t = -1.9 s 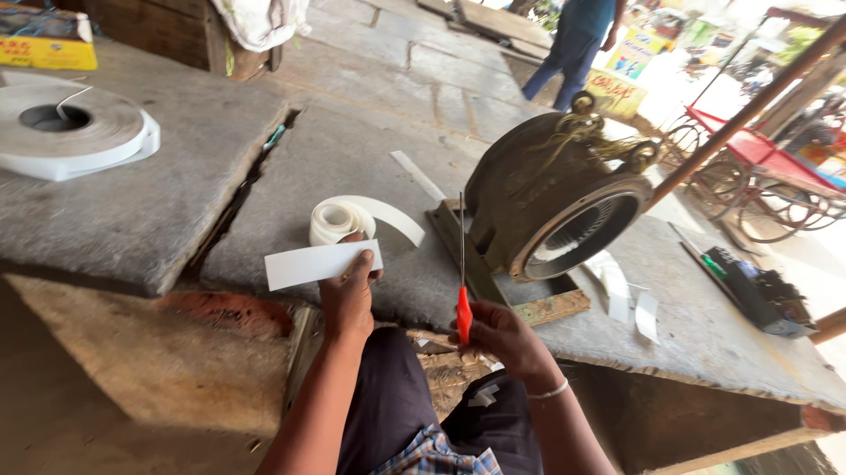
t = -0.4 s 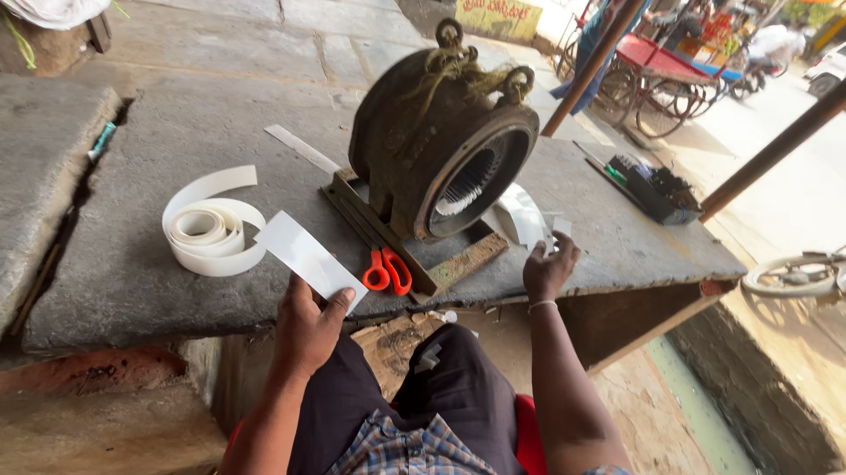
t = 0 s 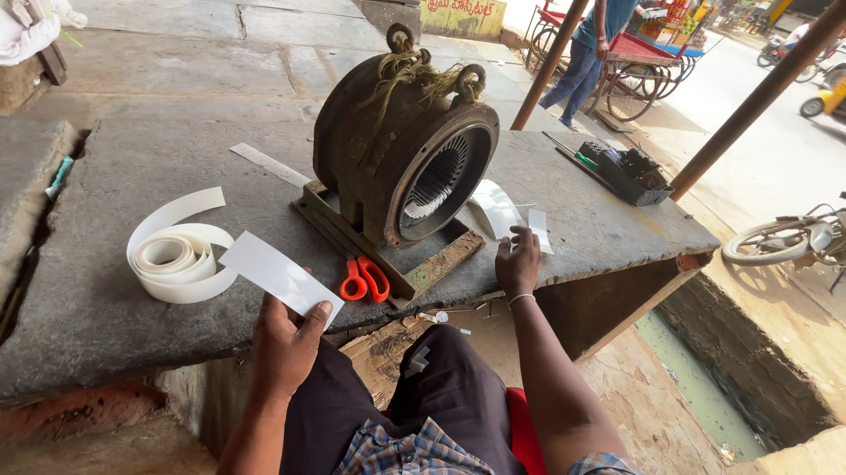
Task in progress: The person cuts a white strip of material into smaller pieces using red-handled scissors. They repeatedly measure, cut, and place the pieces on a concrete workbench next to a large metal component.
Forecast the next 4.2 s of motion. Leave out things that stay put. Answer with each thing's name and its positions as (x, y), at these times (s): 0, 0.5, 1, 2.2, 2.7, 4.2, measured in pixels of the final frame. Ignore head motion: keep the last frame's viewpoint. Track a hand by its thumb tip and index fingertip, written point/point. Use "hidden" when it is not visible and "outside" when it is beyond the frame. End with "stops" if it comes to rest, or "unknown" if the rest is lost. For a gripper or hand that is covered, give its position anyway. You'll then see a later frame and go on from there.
short white strip: (280, 277) (275, 276) (263, 301) (296, 295) stops
short translucent white strip: (539, 230) (544, 233) (553, 243) (406, 354) (433, 337) hidden
left hand: (325, 302)/(303, 275) (319, 302)/(299, 275) (290, 315)/(239, 288) (393, 350)/(398, 332) (426, 338)/(416, 312) (408, 380)/(411, 373)
right hand: (505, 240)/(513, 231) (537, 255)/(558, 243) (586, 266)/(586, 267) (414, 375)/(420, 325) (422, 353)/(427, 310) (455, 203)/(456, 186)

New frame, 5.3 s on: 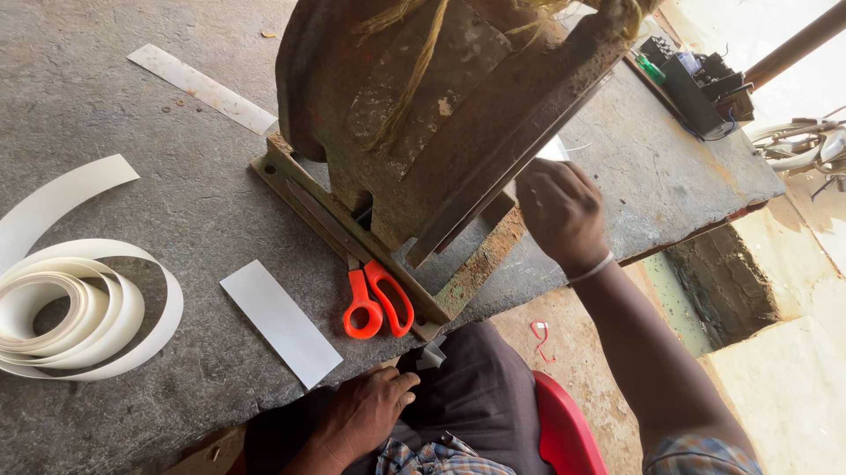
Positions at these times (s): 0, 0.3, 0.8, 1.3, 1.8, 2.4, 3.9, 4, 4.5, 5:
short translucent white strip: hidden hidden hidden hidden (561, 165) (471, 394) hidden hidden hidden (548, 168)
left hand: (413, 396)/(411, 380) (409, 396)/(408, 380) (413, 401)/(412, 378) (416, 401)/(415, 380) (412, 404)/(413, 381) (432, 396)/(433, 378) (438, 400)/(443, 375) stops
right hand: (518, 177)/(526, 185) (534, 171)/(543, 161) (539, 156)/(535, 152) (543, 151)/(547, 147) (543, 187)/(575, 164) (500, 425)/(490, 376) (531, 170)/(542, 159) (529, 167)/(538, 158) (528, 169)/(535, 150) (543, 181)/(552, 191)

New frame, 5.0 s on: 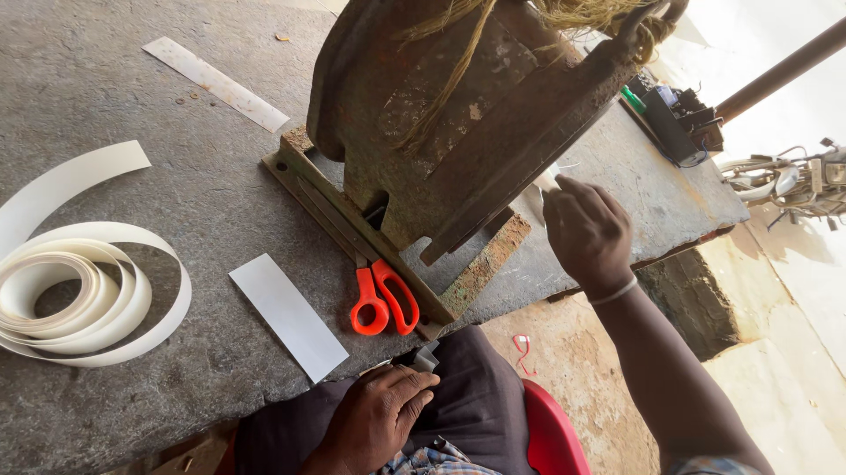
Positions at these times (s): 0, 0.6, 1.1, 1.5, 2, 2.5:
short translucent white strip: (546, 179) (547, 171) (548, 166) (556, 169) (573, 170) (589, 170)
right hand: (540, 192)/(548, 202) (525, 173)/(530, 183) (543, 172)/(557, 160) (534, 164)/(559, 149) (525, 168)/(551, 143) (558, 181)/(590, 162)

